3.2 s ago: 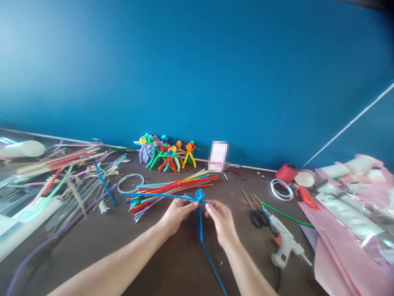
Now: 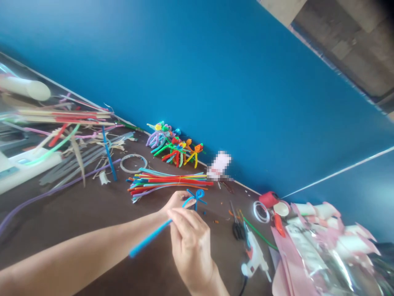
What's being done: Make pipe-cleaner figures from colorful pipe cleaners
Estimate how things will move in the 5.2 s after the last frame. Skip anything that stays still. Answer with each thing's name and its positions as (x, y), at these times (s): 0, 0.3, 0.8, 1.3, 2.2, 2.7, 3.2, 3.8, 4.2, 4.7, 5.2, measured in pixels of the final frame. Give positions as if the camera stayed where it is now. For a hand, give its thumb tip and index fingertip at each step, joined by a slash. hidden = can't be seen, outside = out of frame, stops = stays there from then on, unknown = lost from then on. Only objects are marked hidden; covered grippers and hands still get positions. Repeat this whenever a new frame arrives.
blue pipe-cleaner figure: (196, 201) (197, 201) (197, 200) (197, 197) (203, 205) (205, 205) (206, 207) (208, 210) (209, 211) (210, 213) (211, 219)
left hand: (197, 200)/(192, 205) (198, 199)/(194, 202) (198, 201)/(191, 204) (196, 196)/(192, 200) (200, 205)/(195, 208) (202, 206)/(201, 208) (206, 208)/(206, 212) (209, 214)/(208, 214) (209, 214)/(207, 216) (210, 217)/(210, 218) (206, 207)/(207, 217)
right hand: (177, 223)/(166, 211) (212, 242)/(206, 233) (231, 220)/(231, 217) (209, 216)/(202, 225) (209, 218)/(204, 207) (206, 219)/(204, 209) (208, 223)/(206, 212) (211, 219)/(205, 219) (215, 215)/(206, 223) (214, 215)/(210, 223) (215, 221)/(209, 226)

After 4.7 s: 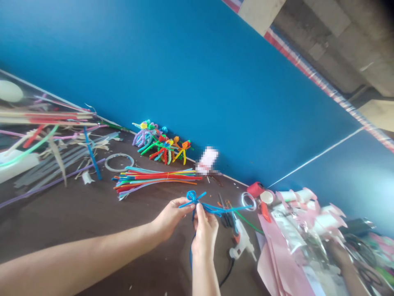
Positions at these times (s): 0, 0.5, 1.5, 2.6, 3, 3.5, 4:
blue pipe-cleaner figure: (196, 202) (196, 208) (189, 203) (190, 220) (190, 217) (189, 211) (185, 203)
left hand: (196, 206)/(196, 207) (191, 196)/(193, 206) (188, 204)/(187, 204) (190, 223)/(189, 224) (189, 218)/(188, 219) (187, 212)/(186, 212) (188, 202)/(184, 203)
right hand: (200, 204)/(197, 212) (200, 209)/(195, 215) (191, 211)/(187, 207) (194, 220)/(194, 226) (190, 222)/(194, 223) (192, 212)/(191, 215) (189, 212)/(184, 211)

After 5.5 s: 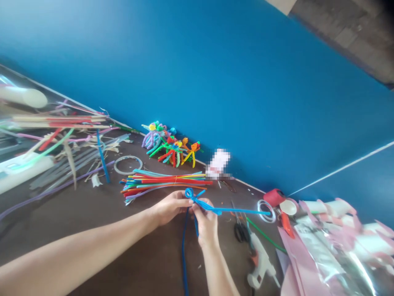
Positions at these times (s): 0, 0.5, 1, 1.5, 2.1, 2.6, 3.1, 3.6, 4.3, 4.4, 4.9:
blue pipe-cleaner figure: (195, 199) (195, 202) (193, 205) (192, 210) (192, 213) (194, 216) stops
left hand: (194, 202)/(194, 202) (194, 203)/(192, 202) (193, 207)/(191, 210) (191, 209)/(191, 208) (192, 212)/(190, 212) (194, 219)/(193, 218) stops
right hand: (195, 204)/(196, 204) (201, 207)/(196, 208) (196, 211)/(195, 211) (196, 211)/(195, 215) (193, 212)/(197, 216) (195, 216)/(195, 219) (197, 221)/(198, 221) (199, 218)/(192, 216) (193, 223)/(194, 218) (192, 223)/(193, 221) (192, 222)/(195, 225)

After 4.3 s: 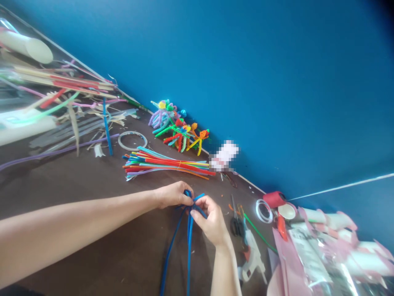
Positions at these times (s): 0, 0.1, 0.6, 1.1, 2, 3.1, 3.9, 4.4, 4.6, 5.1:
blue pipe-cleaner figure: (192, 205) (191, 205) (192, 205) (194, 195) (193, 199) (192, 199) (193, 196) stops
left hand: (195, 204)/(193, 205) (195, 204)/(193, 204) (195, 204)/(193, 205) (195, 196)/(193, 195) (194, 201)/(193, 200) (192, 202)/(192, 202) (195, 199)/(194, 201) (196, 198)/(192, 199) (197, 196)/(191, 198) (196, 193)/(192, 195)
right hand: (193, 211)/(195, 206) (193, 210)/(194, 208) (192, 210)/(194, 213) (200, 202)/(199, 204) (196, 204)/(194, 208) (197, 204)/(192, 203) (198, 200)/(194, 195) (199, 200)/(193, 194) (201, 199)/(194, 194) (197, 199)/(195, 198)

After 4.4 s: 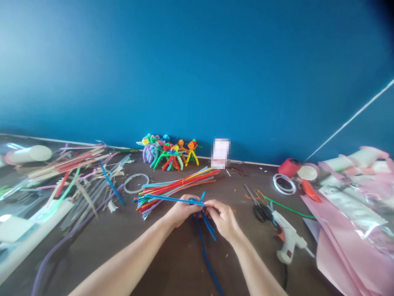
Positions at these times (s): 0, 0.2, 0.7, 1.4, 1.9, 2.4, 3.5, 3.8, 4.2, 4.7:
blue pipe-cleaner figure: (201, 205) (202, 205) (201, 206) (196, 213) (199, 221) (197, 217) (193, 211) (195, 218) (199, 223) (194, 210)
left hand: (205, 207)/(203, 209) (206, 205)/(203, 208) (205, 202)/(203, 205) (196, 212)/(196, 215) (200, 224)/(195, 228) (201, 214)/(198, 221) (195, 210)/(194, 212) (196, 218)/(196, 219) (198, 222)/(197, 225) (196, 208)/(193, 212)
right hand: (209, 207)/(202, 204) (210, 205)/(202, 204) (207, 208)/(204, 207) (205, 218)/(204, 221) (208, 218)/(207, 226) (207, 229)/(202, 225) (206, 224)/(202, 222) (208, 222)/(206, 223) (210, 212)/(208, 217) (208, 232)/(200, 225)

